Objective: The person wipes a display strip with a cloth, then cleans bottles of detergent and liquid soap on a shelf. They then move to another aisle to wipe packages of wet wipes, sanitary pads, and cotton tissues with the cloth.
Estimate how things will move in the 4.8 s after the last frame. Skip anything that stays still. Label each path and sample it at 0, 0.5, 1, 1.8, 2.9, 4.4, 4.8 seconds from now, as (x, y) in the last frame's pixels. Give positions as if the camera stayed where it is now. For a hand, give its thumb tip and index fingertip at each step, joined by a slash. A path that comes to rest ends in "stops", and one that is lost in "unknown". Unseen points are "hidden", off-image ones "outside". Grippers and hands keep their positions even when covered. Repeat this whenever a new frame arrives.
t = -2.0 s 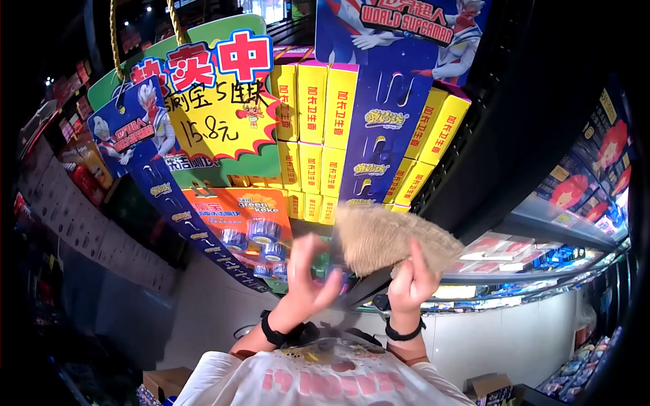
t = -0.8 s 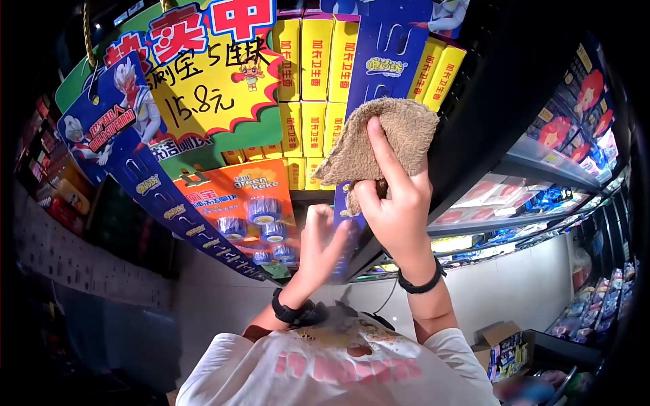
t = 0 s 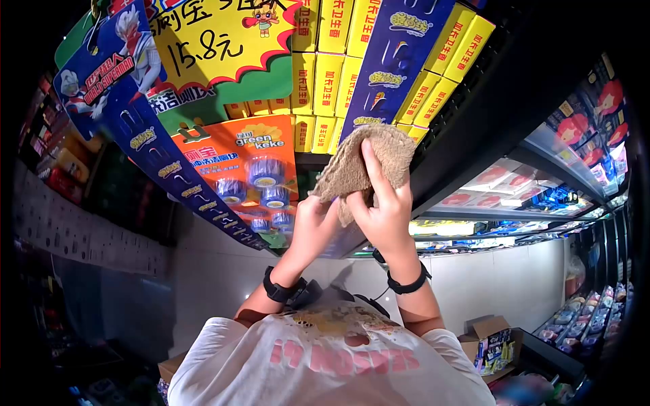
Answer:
tan cleaning cloth: (368, 164) (388, 69) (555, 41) (379, 121) (357, 241) (337, 275) (310, 309)
blue hanging display strip: (376, 101) (367, 137) (384, 121) (362, 177) (379, 136) (327, 222) (318, 227)
left hand: (338, 201)/(338, 189) (347, 208)/(349, 199) (349, 211)/(343, 213) (359, 231)/(367, 234) (339, 250)/(344, 246) (321, 286)/(325, 276) (310, 322)/(312, 312)
right hand: (359, 184)/(362, 140) (397, 112)/(389, 43) unknown

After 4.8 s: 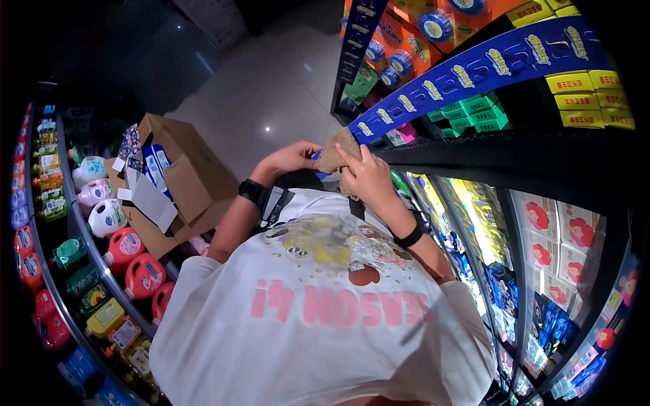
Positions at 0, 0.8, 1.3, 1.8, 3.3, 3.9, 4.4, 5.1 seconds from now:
tan cleaning cloth: (339, 152) (341, 153) (407, 117) (459, 150) (351, 208) (423, 251) (532, 260) hidden
blue hanging display strip: (457, 79) (470, 111) (475, 90) (438, 64) (445, 107) (460, 116) (450, 72) (466, 10)
left hand: (322, 165)/(333, 160) (308, 176)/(322, 169) (315, 170)/(331, 161) (325, 148)/(323, 145) (310, 178)/(305, 182) (315, 170)/(306, 174) (313, 156)/(310, 160) (319, 138)/(317, 142)
right hand: (346, 168)/(337, 144) (347, 169)/(340, 143) (415, 132)/(414, 129) (448, 157)/(450, 140) (340, 194)/(348, 160) (463, 269)/(464, 159) (617, 258)/(577, 149) unknown

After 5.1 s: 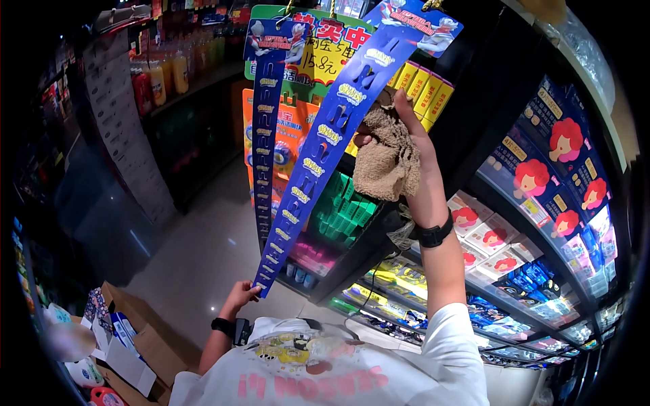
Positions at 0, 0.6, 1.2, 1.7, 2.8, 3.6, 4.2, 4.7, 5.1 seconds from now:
tan cleaning cloth: (386, 150) (417, 140) (350, 232) (356, 249) (414, 110) (365, 198) (347, 223) (372, 237) (391, 239)
blue hanging display strip: (323, 147) (337, 152) (369, 156) (369, 156) (345, 128) (308, 152) (299, 167) (360, 175) (360, 175)
left hand: (260, 284)/(260, 288) (260, 276)/(259, 277) (323, 229)/(328, 209) (343, 242)/(339, 226) (292, 187)/(294, 186) (283, 193)/(281, 195) (278, 199)/(277, 201) (320, 234)/(323, 223) (377, 259)/(395, 236)
right hand: (403, 86)/(370, 92) (457, 133)/(424, 116) (379, 200)/(332, 208) (359, 260)/(353, 260) (397, 125)/(405, 96) (353, 210)/(356, 193) (339, 236)/(336, 221) (370, 249)/(381, 234) (391, 246)/(407, 241)

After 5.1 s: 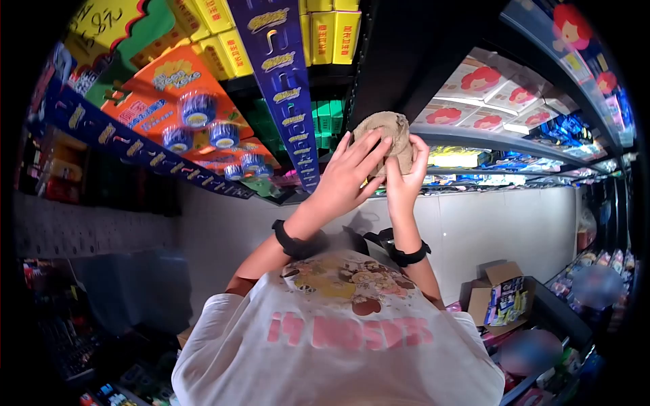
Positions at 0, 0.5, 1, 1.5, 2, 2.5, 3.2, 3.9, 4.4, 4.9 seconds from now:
tan cleaning cloth: (386, 142) (380, 134) (377, 134) (504, 248) (527, 281) (557, 278) (532, 352) outside outside outside
left hand: (381, 179)/(391, 140) (372, 156)/(373, 132) (391, 167)/(385, 135) (496, 239)/(504, 212) (531, 275)/(536, 271) (561, 273)/(562, 273) (544, 345)/(540, 347) outside outside outside
right hand: (390, 150)/(409, 133) (378, 157)/(380, 136) (388, 163)/(389, 141) (516, 264)/(518, 242) (522, 291)/(528, 286) (560, 286)/(557, 284) (524, 358)/(527, 355) outside outside outside

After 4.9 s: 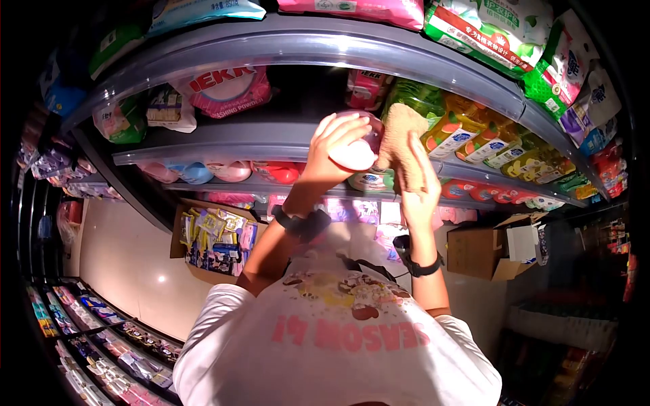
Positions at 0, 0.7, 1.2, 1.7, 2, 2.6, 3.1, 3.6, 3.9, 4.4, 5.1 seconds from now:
tan cleaning cloth: (402, 142) (349, 114) (348, 107) (368, 144) (384, 166) (417, 168) (423, 180) (468, 152) (402, 130) (383, 112) (397, 113)
pink dish soap bottle: (357, 139) (334, 144) (328, 143) (334, 130) (337, 105) (354, 101) stops
green dish soap bottle: (418, 101) (418, 101) (418, 101) (418, 101) (418, 101) (418, 101) (411, 126) (420, 137) (390, 160) (385, 160) (385, 158)
left hand: (373, 155)/(368, 127) (347, 193)/(347, 169) (329, 185)/(332, 167) (346, 143)/(336, 115) (357, 72)/(344, 58) (366, 93)/(352, 77) (443, 91)/(436, 75) (433, 135)/(435, 123) (396, 181)/(397, 181) (388, 184)/(384, 184) (372, 181)/(371, 183)
right hand: (400, 163)/(408, 138) (341, 115)/(336, 107) (344, 96)/(337, 102) (364, 136)/(362, 126) (393, 159)/(389, 150) (420, 167)/(418, 157) (425, 178)/(424, 171) (463, 162)/(476, 146) (407, 131)/(398, 122) (379, 96)/(379, 86) (405, 105)/(394, 117)

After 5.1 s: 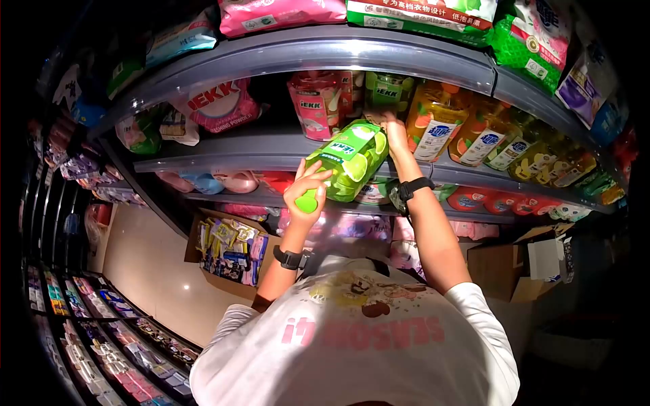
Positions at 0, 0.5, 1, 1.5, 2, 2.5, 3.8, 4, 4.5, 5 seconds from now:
tan cleaning cloth: (378, 117) (388, 148) (370, 131) (366, 173) (363, 157) (398, 140) (445, 188) (455, 191) (466, 156) (461, 141)
green dish soap bottle: (347, 159) (339, 156) (336, 158) (355, 150) (379, 175) (371, 153) (374, 109) stops
orange dish soap bottle: (435, 122) (435, 122) (435, 122) (435, 122) (435, 122) (435, 122) (439, 130) (440, 134) (439, 136) (440, 162)
left hand: (323, 181)/(323, 183) (305, 174)/(309, 176) (305, 170)/(309, 172) (330, 176)/(331, 175) (389, 222)/(398, 210) (381, 183)/(377, 183) (469, 96)/(452, 80) (465, 109)/(452, 102) (451, 140)/(453, 120) (452, 176)/(441, 140)
right hand: (385, 108)/(377, 121) (385, 152)/(393, 142) (367, 135)/(376, 121) (360, 197)/(369, 167) (363, 157)/(352, 146) (400, 137)/(393, 131) (454, 183)/(444, 181) (467, 188)/(460, 181) (455, 167)/(468, 144) (461, 142)/(454, 134)

